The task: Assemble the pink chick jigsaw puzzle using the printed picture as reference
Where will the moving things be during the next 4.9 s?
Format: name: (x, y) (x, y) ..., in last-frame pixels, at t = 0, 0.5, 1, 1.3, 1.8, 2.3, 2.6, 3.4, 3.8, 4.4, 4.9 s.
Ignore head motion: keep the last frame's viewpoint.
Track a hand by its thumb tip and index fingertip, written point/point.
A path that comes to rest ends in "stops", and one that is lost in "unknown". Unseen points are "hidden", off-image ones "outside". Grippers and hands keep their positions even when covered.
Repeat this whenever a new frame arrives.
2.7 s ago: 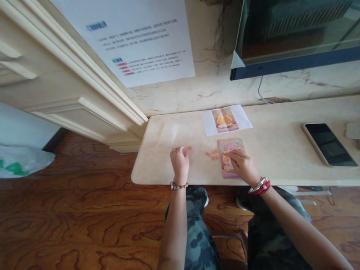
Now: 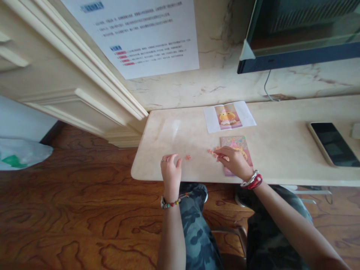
small orange-pink puzzle piece: (188, 157) (191, 157) (196, 155) (197, 156) (198, 161) hidden hidden (199, 159) stops
small orange puzzle piece: hidden hidden hidden hidden (218, 155) (220, 155) (238, 158) (236, 159) (246, 158) (246, 158) hidden
left hand: (180, 159)/(180, 155) (187, 159)/(188, 157) (195, 158)/(193, 159) (196, 157)/(195, 158) (195, 159)/(197, 160) (198, 158)/(201, 157) (214, 163)/(217, 161) (227, 169)/(229, 165) (231, 170)/(234, 165) (237, 169)/(243, 162) (236, 171)/(245, 163)
right hand: (220, 158)/(214, 154) (219, 170)/(214, 169) (211, 167)/(211, 168) (213, 163)/(211, 164) (230, 154)/(225, 153) (222, 157)/(221, 158) (239, 160)/(235, 159) (238, 160)/(234, 159) (249, 159)/(245, 158) (247, 159)/(245, 160) (255, 169)/(244, 164)

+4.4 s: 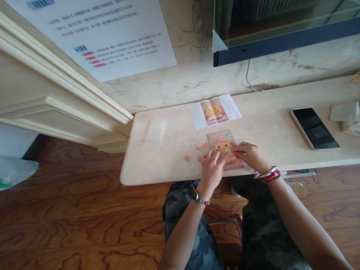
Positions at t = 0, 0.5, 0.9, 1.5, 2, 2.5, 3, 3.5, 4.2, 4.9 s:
small orange puzzle piece: (198, 148) (198, 148) (198, 148) (198, 148) (198, 148) (234, 147) (232, 148) (229, 151) (222, 154) hidden
left hand: (225, 164)/(230, 156) (224, 165)/(232, 157) (225, 166)/(233, 159) (208, 152)/(213, 147) (189, 151)/(192, 147) (200, 155)/(203, 150) (219, 162)/(222, 158) (219, 162)/(222, 157) (217, 162)/(221, 159) (195, 155)/(198, 149)
right hand: (234, 153)/(232, 154) (243, 161)/(233, 158) (241, 162)/(234, 160) (234, 151)/(227, 148) (198, 149)/(196, 149) (235, 149)/(235, 148) (236, 150)/(233, 150) (231, 152)/(229, 153) (224, 154)/(222, 156) (224, 149)/(219, 148)

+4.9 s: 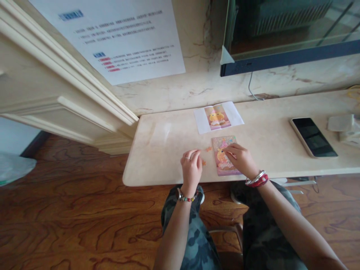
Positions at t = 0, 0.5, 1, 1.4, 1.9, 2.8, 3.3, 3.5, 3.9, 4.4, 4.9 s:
small orange-pink puzzle piece: (190, 161) (190, 161) (190, 161) (190, 161) (190, 161) (190, 161) (195, 163) (210, 161) (223, 157) (221, 159) (205, 159)
small orange puzzle piece: (204, 163) (204, 163) hidden hidden hidden (204, 162) (211, 160) (234, 151) stops
small orange puzzle piece: (208, 149) (213, 148) (232, 155) (229, 155) hidden hidden hidden hidden hidden hidden hidden
left hand: (199, 158)/(202, 152) (190, 159)/(192, 155) (210, 162)/(213, 158) (217, 163)/(220, 158) (225, 164)/(228, 157) (186, 160)/(185, 157) (194, 163)/(195, 162) (208, 161)/(209, 161) (222, 160)/(226, 159) (219, 161)/(222, 159) (201, 158)/(204, 159)
right hand: (227, 153)/(222, 152) (216, 150)/(215, 149) (232, 157)/(230, 155) (230, 157)/(227, 157) (231, 158)/(229, 160) (206, 165)/(204, 162) (215, 160)/(212, 159) (235, 153)/(232, 153) (238, 154)/(235, 154) (237, 154)/(234, 154) (241, 151)/(235, 151)

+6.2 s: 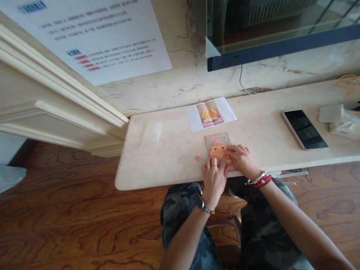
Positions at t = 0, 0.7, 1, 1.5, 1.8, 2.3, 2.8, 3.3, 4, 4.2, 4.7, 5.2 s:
small orange-pink puzzle piece: (197, 158) (197, 158) (197, 158) (197, 158) (197, 158) (197, 158) (219, 152) (221, 157) hidden hidden hidden hidden
left hand: (227, 169)/(226, 157) (224, 166)/(223, 153) (216, 157)/(217, 144) (215, 156)/(216, 145) (215, 156)/(216, 146) (184, 137)/(185, 131) (204, 159)/(205, 153) (216, 165)/(217, 155) (217, 169)/(221, 159) (218, 169)/(221, 159) (202, 143)/(199, 130) (206, 148)/(202, 136)
right hand: (229, 156)/(223, 153) (232, 156)/(226, 147) (229, 153)/(224, 146) (228, 155)/(224, 140) (229, 154)/(223, 142) (203, 164)/(201, 158) (218, 156)/(216, 153) (223, 158)/(220, 159) (232, 169)/(223, 163) (232, 169)/(223, 164) (232, 152)/(225, 140) (229, 144)/(224, 130)

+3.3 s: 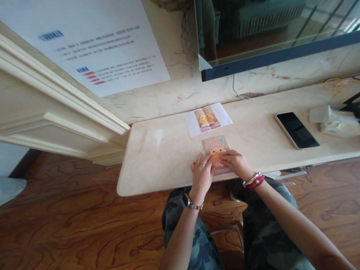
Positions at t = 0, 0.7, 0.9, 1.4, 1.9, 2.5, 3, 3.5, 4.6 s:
left hand: (214, 167)/(215, 158) (216, 171)/(219, 161) (216, 171)/(219, 162) (200, 147)/(197, 135) (205, 151)/(200, 140) (205, 151)/(201, 141) unknown
right hand: (221, 160)/(219, 161) (231, 170)/(222, 165) (230, 170)/(222, 166) (229, 154)/(223, 143) (227, 147)/(222, 133) (226, 148)/(221, 135) (227, 147)/(222, 133) stops

